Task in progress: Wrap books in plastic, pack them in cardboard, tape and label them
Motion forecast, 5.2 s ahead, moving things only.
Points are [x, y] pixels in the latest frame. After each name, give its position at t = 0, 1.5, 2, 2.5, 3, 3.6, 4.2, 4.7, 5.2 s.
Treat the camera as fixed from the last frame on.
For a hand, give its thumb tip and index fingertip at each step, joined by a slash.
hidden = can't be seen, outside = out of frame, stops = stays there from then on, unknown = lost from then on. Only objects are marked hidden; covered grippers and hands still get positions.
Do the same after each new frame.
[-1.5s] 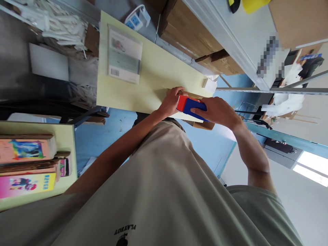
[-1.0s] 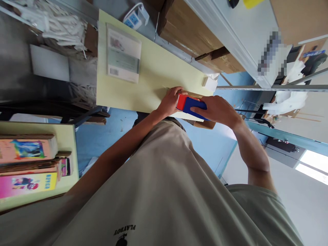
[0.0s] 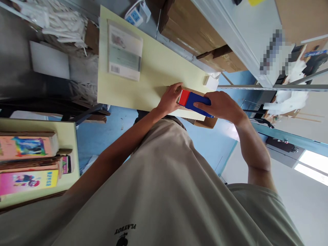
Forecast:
blue and orange tape dispenser: [195, 103] [197, 101] [186, 99] [200, 101] [196, 97] [193, 98] [218, 99] [204, 99] [202, 99]
right hand: [194, 104]/[202, 107] [193, 102]/[201, 104] [183, 101]/[194, 103] [195, 102]/[205, 104] [192, 100]/[199, 96] [195, 102]/[195, 96] [220, 102]/[225, 102] [205, 101]/[207, 98] [207, 103]/[207, 102]

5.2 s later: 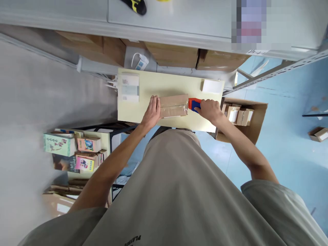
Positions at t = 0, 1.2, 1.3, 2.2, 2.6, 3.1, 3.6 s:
blue and orange tape dispenser: [197, 105] outside outside stops
small cardboard box: [173, 106] [167, 106] [167, 106] [162, 101] [165, 94] [166, 95] [162, 93]
left hand: [168, 115]/[160, 98] [198, 78]/[192, 27] [177, 87]/[161, 58] [148, 100]/[152, 103] [150, 109]/[153, 109] [153, 91]/[153, 91] [150, 95]/[150, 96]
right hand: [195, 108]/[200, 107] [212, 6]/outside [208, 34]/[216, 9] [179, 104]/[181, 105] [180, 111]/[180, 114] [186, 97]/[188, 96] [181, 100]/[184, 102]

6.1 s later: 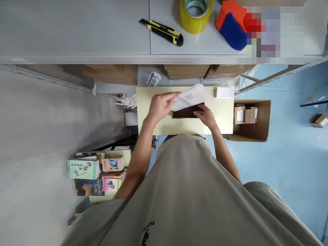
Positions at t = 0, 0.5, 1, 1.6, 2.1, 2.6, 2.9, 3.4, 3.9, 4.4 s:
plastic-wrapped book: [187, 98] [191, 108] [191, 111] [186, 108] stops
left hand: [179, 98]/[179, 97] [184, 108]/[189, 106] [184, 112]/[188, 109] [170, 117]/[168, 111] [185, 121]/[179, 110] [175, 114]/[174, 106] [175, 113]/[176, 107] [177, 108]/[178, 107] [175, 108]/[175, 107] [175, 106]/[176, 105]
right hand: [191, 112]/[195, 107] [198, 112]/[200, 102] unknown

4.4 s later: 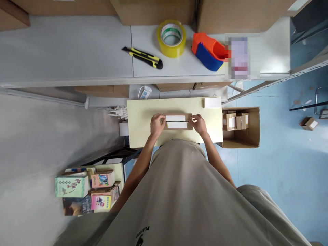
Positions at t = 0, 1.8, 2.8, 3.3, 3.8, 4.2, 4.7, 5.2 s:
blue and orange tape dispenser: [210, 52] hidden [172, 135] [176, 128] [172, 126] [173, 127] [167, 126] [179, 121]
small cardboard box: [177, 122] [165, 123] [166, 123] [166, 123] [169, 122] [172, 122] [175, 126] [176, 122]
left hand: [164, 119]/[166, 118] [149, 119]/[163, 122] [157, 126]/[158, 129] [161, 119]/[160, 123] unknown

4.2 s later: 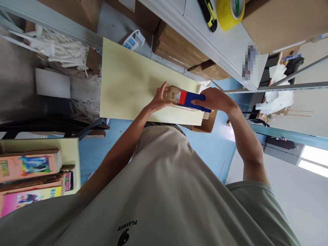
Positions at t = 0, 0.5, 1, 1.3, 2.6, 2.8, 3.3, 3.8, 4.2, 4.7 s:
blue and orange tape dispenser: [195, 101] [188, 99] [197, 98] [200, 100] [206, 111] [203, 110] [197, 109] [196, 111] [197, 116] [230, 82]
small cardboard box: [178, 97] [180, 101] [180, 99] [182, 100] [174, 101] [174, 101] [171, 102] [173, 101] [177, 102] [205, 108]
left hand: [174, 100]/[167, 83] [178, 103]/[174, 84] [174, 99]/[174, 83] [174, 100]/[173, 84] [162, 94]/[162, 94] [163, 93]/[162, 94] [162, 93]/[160, 93] [164, 93]/[162, 94] [167, 95]/[166, 97] [224, 79]/[224, 72]
right hand: [188, 102]/[200, 106] [180, 101]/[190, 98] [191, 100]/[198, 97] [194, 102]/[203, 103] [204, 111]/[207, 113] [201, 111]/[202, 112] [197, 110]/[197, 110] [192, 112]/[191, 113] [197, 117]/[197, 118] [227, 88]/[224, 86]

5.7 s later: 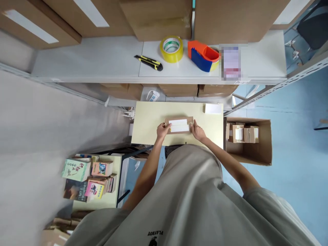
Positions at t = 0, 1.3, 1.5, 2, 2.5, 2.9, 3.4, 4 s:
small cardboard box: [179, 125] [184, 119] stops
white label: [213, 109] [213, 109] [213, 109] [212, 108] [213, 108] [214, 106] [229, 108] [228, 109]
left hand: [173, 124]/[169, 124] [169, 127]/[171, 124] [184, 120]/[186, 119] [206, 113]/[208, 108] [208, 112]/[207, 106] [211, 111]/[216, 109] [213, 116]/[217, 111] [223, 116]/[222, 108]
right hand: [191, 126]/[195, 121] [208, 119]/[209, 119] [215, 111]/[217, 112] [218, 111]/[218, 112] [219, 109]/[219, 113] [216, 103]/[214, 107] [239, 103]/[234, 109] [237, 104]/[233, 109]

